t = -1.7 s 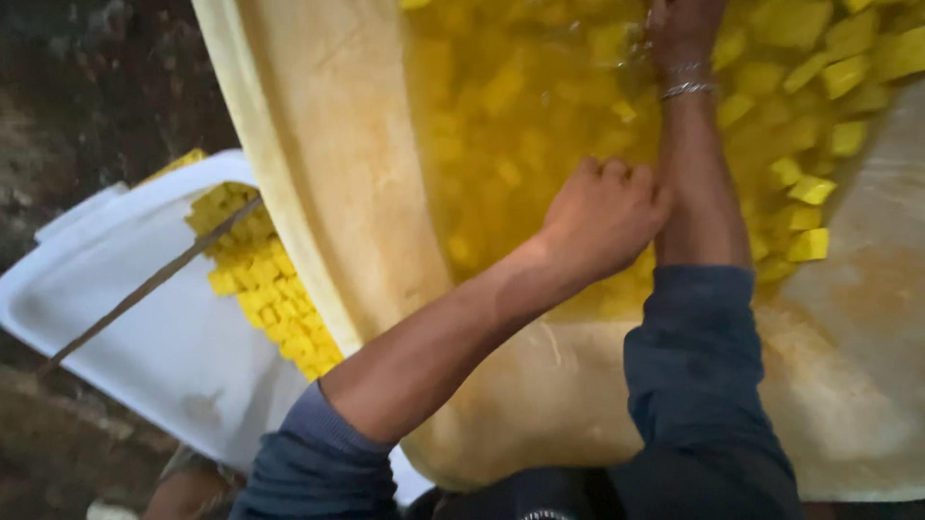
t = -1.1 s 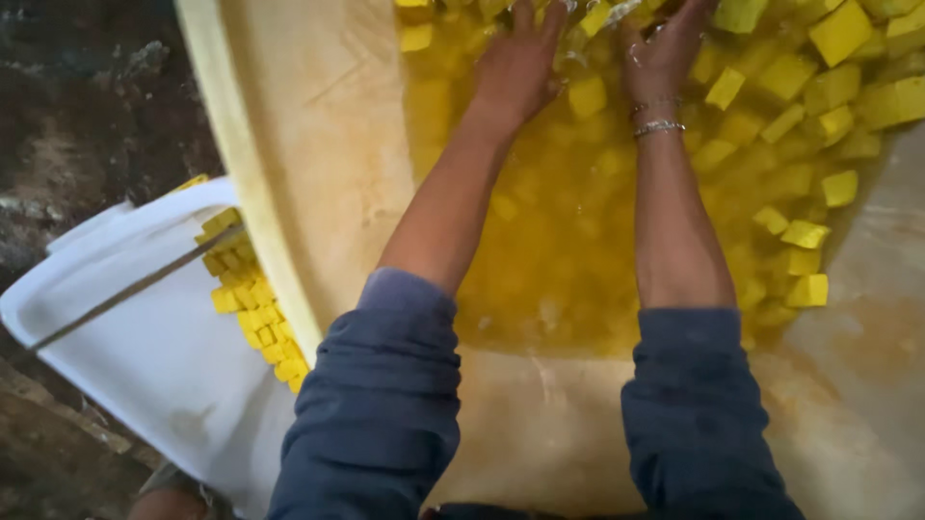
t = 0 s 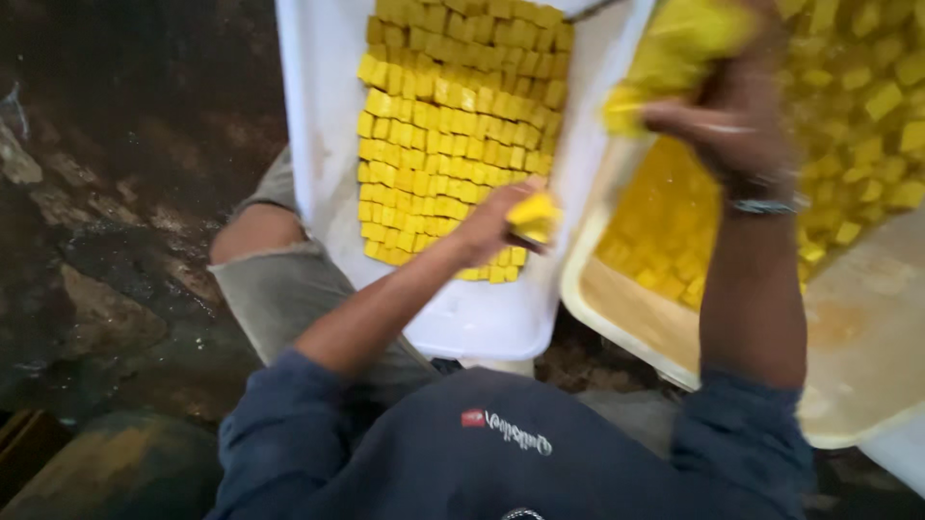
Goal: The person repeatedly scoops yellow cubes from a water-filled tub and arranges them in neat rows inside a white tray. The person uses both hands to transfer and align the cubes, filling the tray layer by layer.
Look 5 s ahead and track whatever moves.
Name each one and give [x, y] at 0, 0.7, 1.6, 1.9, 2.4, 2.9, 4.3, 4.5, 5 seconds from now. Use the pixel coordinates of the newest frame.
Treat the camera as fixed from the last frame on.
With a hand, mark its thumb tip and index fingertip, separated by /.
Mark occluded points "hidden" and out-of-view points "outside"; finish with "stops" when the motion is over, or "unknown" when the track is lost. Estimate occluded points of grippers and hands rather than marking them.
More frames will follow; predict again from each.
handful of yellow cubes: [679, 55] [505, 90] [491, 91] [490, 90] hidden hidden hidden hidden hidden
small handful of yellow cubes: [533, 217] [456, 57] [462, 89] [479, 99] hidden hidden hidden hidden hidden
handful of yellow cubes: hidden hidden hidden hidden hidden hidden [688, 254] [682, 233] [689, 223]
small handful of yellow cubes: hidden hidden hidden hidden hidden hidden [612, 268] [618, 216] [625, 176]
left hand: [526, 187]/[551, 192] [471, 49]/[450, 35] [454, 100]/[463, 88] [460, 112]/[466, 81] [465, 114]/[473, 88] [666, 245]/[680, 220] [607, 262]/[617, 249] [612, 202]/[625, 195] [613, 176]/[625, 156]
right hand: [652, 116]/[710, 16] [499, 118]/[488, 99] [492, 94]/[500, 95] [486, 86]/[488, 82] [840, 260]/[831, 238] [727, 314]/[720, 292] [677, 257]/[697, 243] [670, 242]/[682, 232] [690, 218]/[686, 215]

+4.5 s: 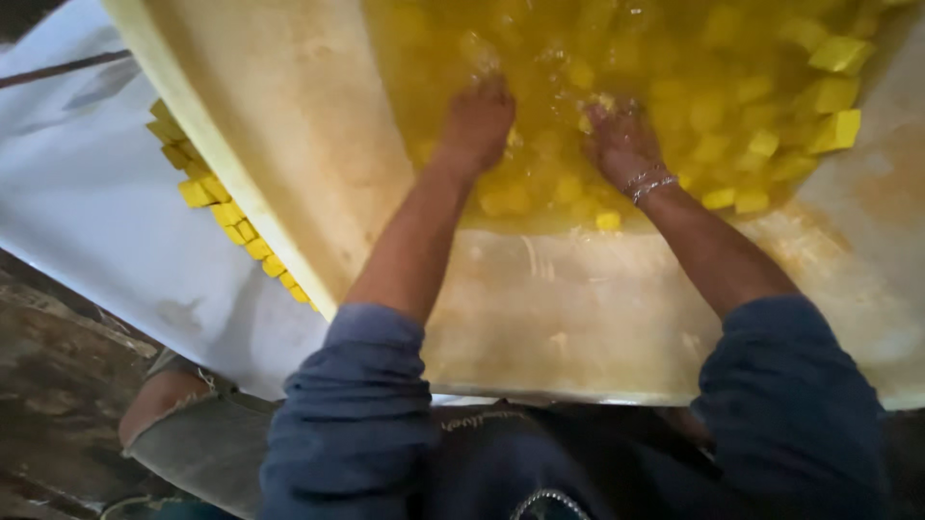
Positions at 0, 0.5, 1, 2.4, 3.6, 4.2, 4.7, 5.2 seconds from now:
handful of yellow cubes: [594, 113] [589, 100] [641, 37] [114, 174] [27, 224] outside [27, 199] [414, 199]
small handful of yellow cubes: [510, 139] [498, 82] [503, 88] [65, 222] [65, 234] [71, 202] [45, 212] hidden
left hand: [492, 129]/[505, 108] [482, 94]/[484, 60] [498, 103]/[495, 73] [57, 224]/[58, 213] [25, 222]/[51, 209] [49, 215]/[60, 185] [36, 240]/[28, 202] [373, 314]/[372, 251]
right hand: [584, 133]/[594, 110] [579, 99]/[587, 86] [625, 55]/[652, 18] [148, 188]/[93, 158] [39, 237]/[2, 203] outside [18, 211]/outside [401, 233]/[454, 190]

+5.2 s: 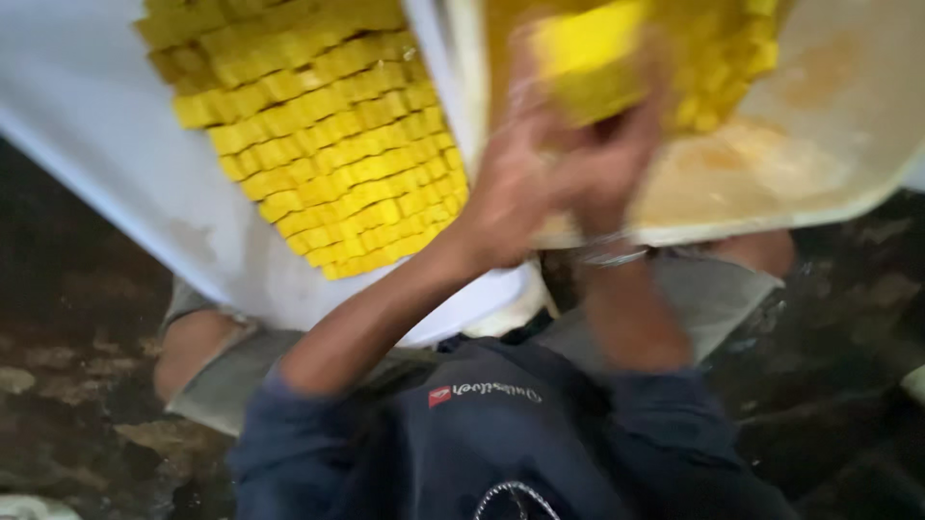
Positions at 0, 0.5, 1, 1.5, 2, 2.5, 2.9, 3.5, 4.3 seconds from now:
handful of yellow cubes: [593, 61] [611, 99] [597, 83] [567, 51] [110, 29] [145, 36] [165, 47] hidden hidden
left hand: [560, 163]/[561, 102] [543, 127]/[545, 102] [698, 141]/[711, 93] outside [5, 114]/[26, 141] [13, 112]/[40, 140] [19, 113]/[39, 136] [89, 116]/[59, 114] [617, 85]/[612, 76]
right hand: [561, 101]/[644, 47] [608, 119]/[613, 78] [582, 108]/[579, 83] [553, 105]/[574, 26] [116, 52]/[53, 19] [165, 77]/[132, 52] [188, 101]/[182, 84] [286, 65]/[265, 55] [642, 112]/[645, 108]

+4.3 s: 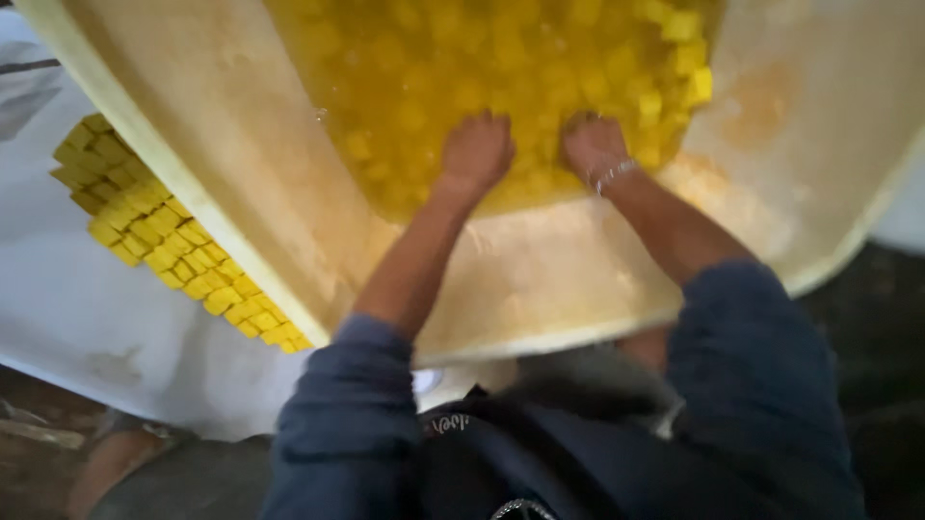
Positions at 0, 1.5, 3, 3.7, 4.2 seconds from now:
handful of yellow cubes: hidden outside outside [140, 222] [213, 78]
small handful of yellow cubes: hidden hidden [499, 146] [229, 296] [149, 127]
left hand: [506, 141]/[501, 132] [486, 140]/[489, 131] [504, 162]/[485, 143] [225, 311]/[231, 272] [157, 136]/[142, 119]
right hand: [571, 148]/[576, 142] outside outside [194, 237]/[96, 203] [251, 109]/[223, 101]

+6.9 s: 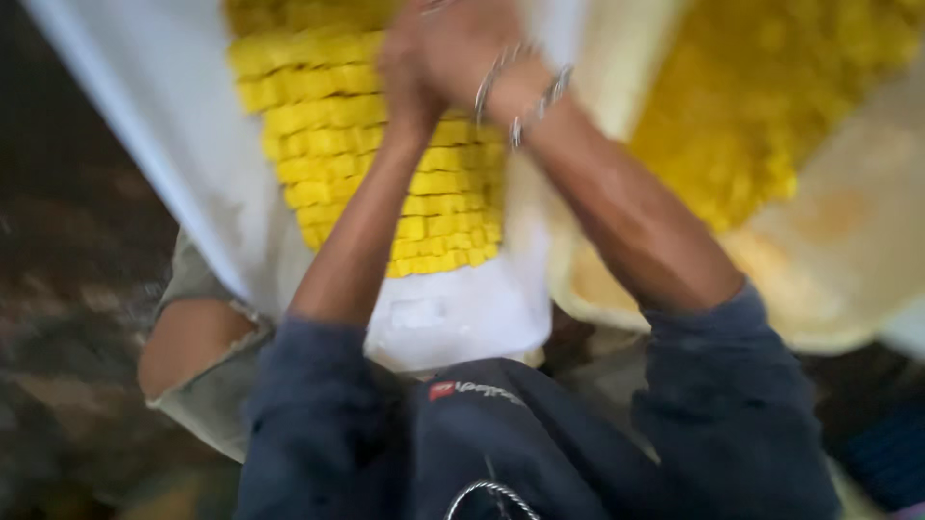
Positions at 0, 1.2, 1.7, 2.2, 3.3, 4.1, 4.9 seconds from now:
handful of yellow cubes: hidden [791, 70] [802, 34] hidden outside outside outside
small handful of yellow cubes: hidden hidden hidden hidden hidden [683, 23] [633, 26]
left hand: [442, 26]/[437, 7] [689, 41]/[691, 30] outside outside [744, 20]/outside [706, 29]/[684, 8] outside/[650, 2]
right hand: [396, 52]/[381, 8] [780, 69]/[812, 64] [788, 29]/[820, 27] outside outside outside outside

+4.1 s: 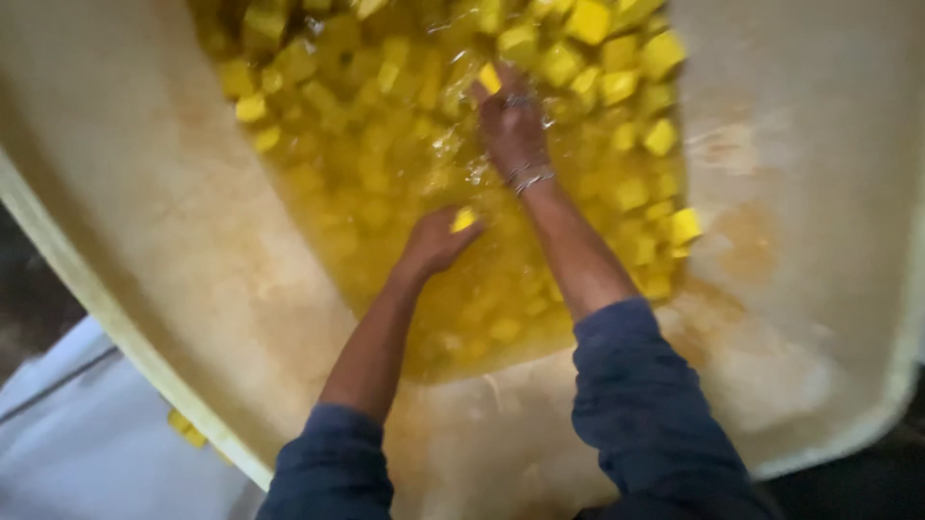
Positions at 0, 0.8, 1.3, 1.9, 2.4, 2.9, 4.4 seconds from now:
handful of yellow cubes: [491, 78] [463, 154] [288, 464] [248, 452] [252, 456] outside [210, 342]
small handful of yellow cubes: [462, 221] [393, 274] [346, 468] [360, 389] [367, 411] outside [207, 388]
left hand: [479, 217]/[465, 203] [370, 250]/[396, 249] [240, 427]/[314, 376] [301, 351]/[344, 332] [296, 384]/[338, 351] [265, 514]/[277, 476] [178, 386]/[185, 369]
right hand: [477, 79]/[492, 62] [446, 166]/[487, 120] [284, 492]/[292, 437] [271, 478]/[234, 458] [298, 488]/[234, 481] outside [217, 348]/[211, 344]

